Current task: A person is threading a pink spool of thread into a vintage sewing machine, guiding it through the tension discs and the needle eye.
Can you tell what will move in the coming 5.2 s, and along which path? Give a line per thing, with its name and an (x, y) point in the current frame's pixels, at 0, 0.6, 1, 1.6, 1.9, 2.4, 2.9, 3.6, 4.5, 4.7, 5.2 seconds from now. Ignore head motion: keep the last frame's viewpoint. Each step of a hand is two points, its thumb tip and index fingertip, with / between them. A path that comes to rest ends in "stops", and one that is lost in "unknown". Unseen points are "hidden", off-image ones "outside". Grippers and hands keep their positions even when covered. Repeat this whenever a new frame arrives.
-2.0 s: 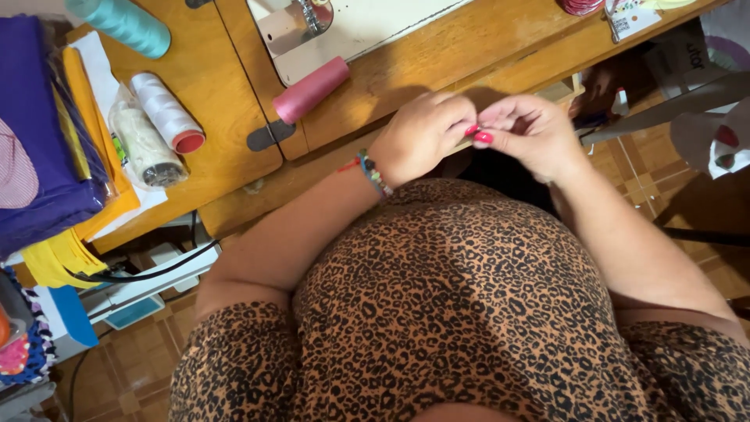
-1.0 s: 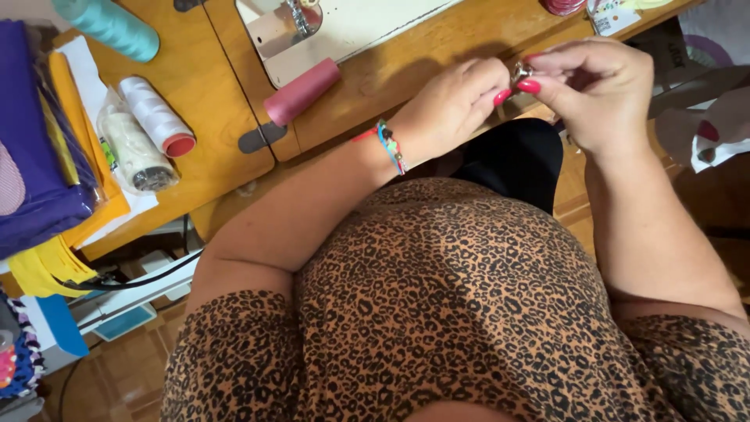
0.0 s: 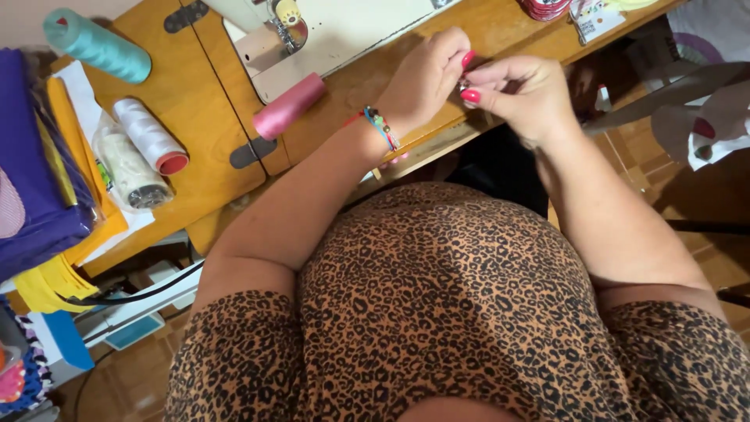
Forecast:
small metal bobbin: (464, 86) (483, 29) (475, 29) (474, 25) (470, 28) outside outside outside hidden hidden hidden
left hand: (465, 54)/(456, 69) (468, 47)/(467, 51) (458, 38)/(462, 42) (474, 30)/(471, 41) (458, 33)/(463, 33) (457, 38)/outside (455, 43)/(460, 2) (449, 51)/(449, 22) (454, 43)/(461, 13) (452, 42)/(459, 20) (441, 94)/(449, 74)
right hand: (467, 94)/(472, 77) (484, 35)/(493, 15) (475, 35)/(485, 16) (471, 29)/(473, 11) (468, 36)/(475, 16) outside outside outside outside outside outside

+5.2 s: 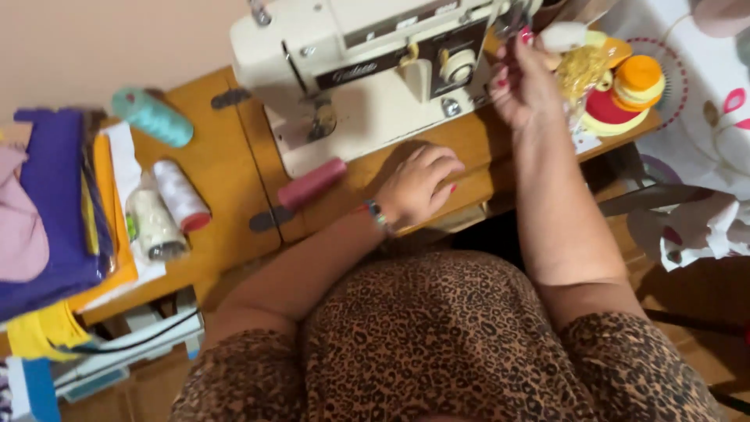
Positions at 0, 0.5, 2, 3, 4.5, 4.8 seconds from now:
pink thread spool: (312, 184) (312, 184) (315, 182) (315, 183) (295, 192) (297, 194)
left hand: (451, 185)/(460, 170) (267, 228)/(260, 212) (261, 180)/(285, 158) (232, 189)/(284, 164) (216, 211)/(265, 176) (220, 212)/(266, 178)
right hand: (516, 35)/(514, 44) (522, 26)/(519, 43) (356, 193)/(350, 170) (362, 201)/(353, 162) (447, 105)/(447, 106) (424, 98)/(414, 102)

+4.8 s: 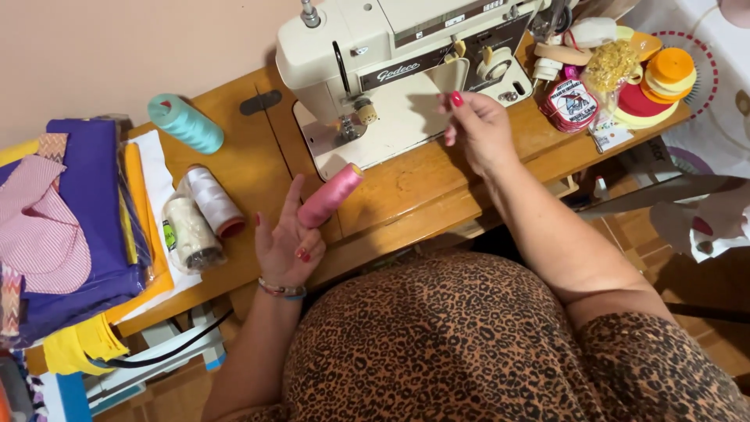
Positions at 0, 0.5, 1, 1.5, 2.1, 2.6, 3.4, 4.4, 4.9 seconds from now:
right hand: (458, 94)/(447, 99) (414, 92)/(411, 97) (414, 88)/(411, 95) (416, 89)/(415, 94) (419, 91)/(417, 97) (420, 89)/(418, 96) (413, 117)/(407, 113) (511, 105)/(501, 118) (567, 26)/(577, 21)

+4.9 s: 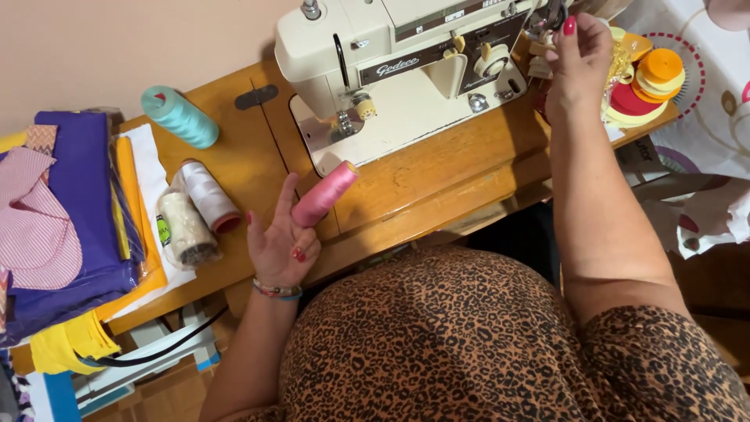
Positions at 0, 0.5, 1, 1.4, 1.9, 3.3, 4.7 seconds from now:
right hand: (565, 23)/(574, 18) (554, 23)/(557, 27) (549, 28)/(551, 32) stops

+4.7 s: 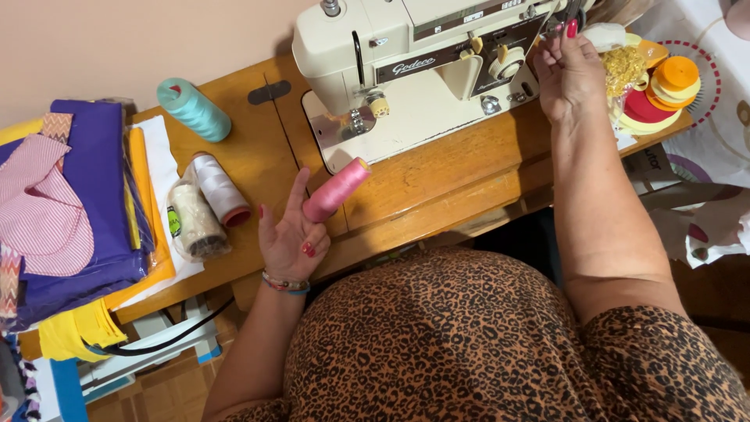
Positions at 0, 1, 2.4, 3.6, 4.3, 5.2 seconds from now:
right hand: (565, 30)/(566, 37) (564, 30)/(566, 37) (553, 46)/(572, 58) (561, 29)/(565, 37) stops

